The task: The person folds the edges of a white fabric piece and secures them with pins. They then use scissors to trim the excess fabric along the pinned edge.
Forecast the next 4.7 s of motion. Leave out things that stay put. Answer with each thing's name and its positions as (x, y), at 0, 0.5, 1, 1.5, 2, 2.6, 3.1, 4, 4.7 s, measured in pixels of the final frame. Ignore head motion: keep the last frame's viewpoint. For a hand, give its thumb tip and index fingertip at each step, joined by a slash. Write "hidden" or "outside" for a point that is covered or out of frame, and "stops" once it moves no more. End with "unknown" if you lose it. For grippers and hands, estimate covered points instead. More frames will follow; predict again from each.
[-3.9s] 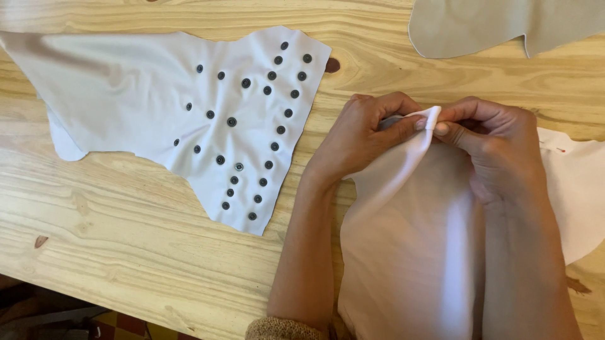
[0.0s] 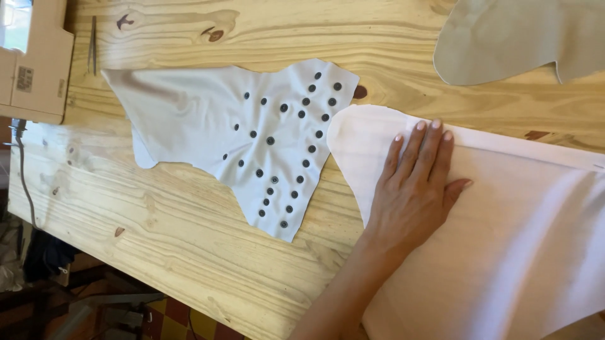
plain white fabric piece: (482, 236) (484, 229) (485, 232) (484, 233) (470, 232) (473, 232) (472, 232) (457, 231) (427, 213)
left hand: (471, 176)/(449, 135) (467, 171)/(442, 126) (465, 172)/(443, 124) (462, 168)/(440, 123) (489, 141)/(492, 128) (481, 129)/(468, 136) (473, 134)/(461, 136) (403, 143)/(390, 132) (350, 108)/(365, 103)

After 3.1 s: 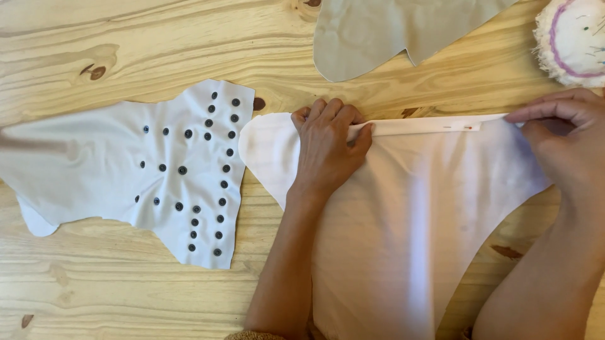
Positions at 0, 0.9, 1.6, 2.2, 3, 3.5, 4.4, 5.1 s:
plain white fabric piece: (392, 212) (378, 215) (349, 206) (347, 208) (359, 214) (363, 220) (383, 219) (387, 204)
sewing pin with pale head: (323, 131) (323, 131) hidden hidden (326, 126) (330, 133) (389, 96) (389, 96)
left hand: (367, 126)/(357, 130) (312, 147)/(298, 139) (257, 124)/(269, 117) (255, 122)/(263, 108) (290, 124)/(299, 120) (300, 125)/(301, 129) (312, 124)/(314, 129) (295, 112)/(304, 118)
right hand: (530, 122)/(515, 110) (361, 127)/(362, 111) (321, 122)/(311, 109) (323, 116)/(306, 127) (349, 124)/(339, 119) (347, 134)/(343, 127) (427, 87)/(427, 79) (420, 115)/(421, 108)

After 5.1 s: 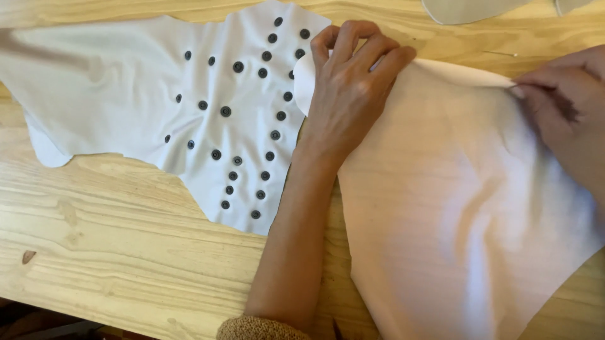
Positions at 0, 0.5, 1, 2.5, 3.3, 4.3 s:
plain white fabric piece: (468, 184) (461, 178) (454, 183) (494, 164) (445, 201) (370, 215)
left hand: (390, 47)/(407, 53) (383, 56)/(401, 59) (360, 67)/(380, 72) (373, 66)/(387, 56) (356, 322)/(329, 304) (315, 171)/(290, 124)
right hand: (522, 84)/(525, 75) (557, 88)/(541, 70) (521, 88)/(535, 89) (546, 37)/(540, 35) (561, 174)/(568, 133) (539, 272)/(543, 268)

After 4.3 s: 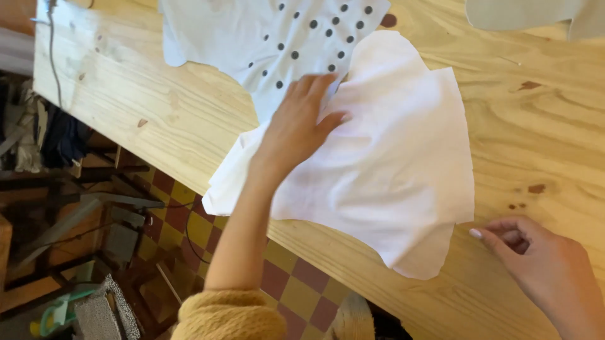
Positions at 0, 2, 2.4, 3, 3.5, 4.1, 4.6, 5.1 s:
plain white fabric piece: (369, 161) (363, 142) (365, 146) (365, 146) (365, 146) (365, 146) (369, 145) (377, 149)
black-handled scissors: hidden hidden outside outside outside (518, 299) (512, 293) (502, 304)
left hand: (338, 115)/(331, 77) (479, 242)/(465, 179) (445, 300)/(457, 278) (456, 324)/(460, 312) outside outside (420, 218)/(433, 231) (434, 200)/(438, 219)

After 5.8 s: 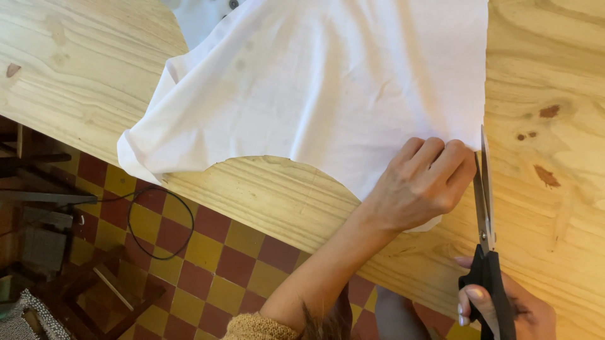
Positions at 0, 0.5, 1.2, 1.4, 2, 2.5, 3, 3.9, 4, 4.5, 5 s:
plain white fabric piece: (350, 83) (350, 83) (348, 87) (348, 87) (349, 87) (347, 88) (345, 87) (340, 84) (340, 83) (339, 83) (335, 84)
black-handled scissors: (486, 242) (486, 231) (480, 234) (481, 236) (486, 217) (486, 220) (493, 207) (491, 194) (493, 193) (494, 173) (493, 168)
left hand: (452, 149)/(453, 165) (455, 148)/(454, 166) (454, 146)/(452, 169) (458, 148)/(455, 163) (463, 152)/(457, 169) (460, 155)/(458, 168) (470, 154)/(467, 159) (461, 157)/(466, 160) (465, 155)/(466, 161) (465, 167)/(466, 161) (466, 230)/(471, 163)
right hand: (470, 281)/(457, 265) (466, 267)/(460, 253) (460, 269)/(453, 260) (462, 271)/(455, 259) (466, 254)/(459, 243) (462, 254)/(459, 253) (469, 242)/(462, 241) (468, 233)/(466, 227) (470, 235)/(468, 229) (470, 214)/(468, 227) (470, 210)/(472, 240)

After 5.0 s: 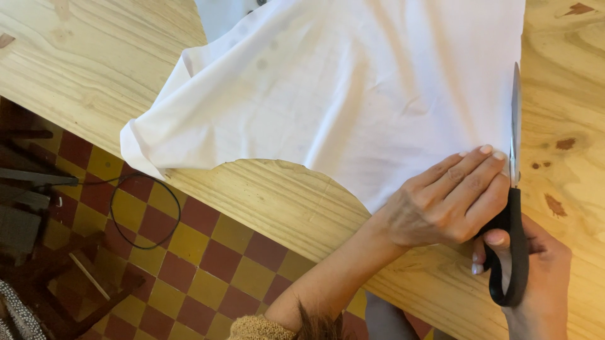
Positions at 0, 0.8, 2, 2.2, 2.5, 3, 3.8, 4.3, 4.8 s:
black-handled scissors: (512, 184) (514, 182) (520, 165) (519, 165) (518, 172) stops
left hand: (504, 246)/(501, 179) (504, 236)/(498, 175) (497, 205)/(493, 176) (493, 185)/(495, 180) (492, 190)/(497, 183) (492, 188)/(494, 184) (492, 187)/(494, 184) (492, 182)/(492, 182) (489, 192)/(489, 181)
right hand: (488, 224)/(483, 252) (487, 220)/(485, 242) (492, 201)/(498, 225) (485, 195)/(487, 224) (480, 201)/(485, 232) (478, 198)/(484, 231) (475, 218)/(488, 239) (476, 215)/(487, 243) (475, 199)/(482, 237)

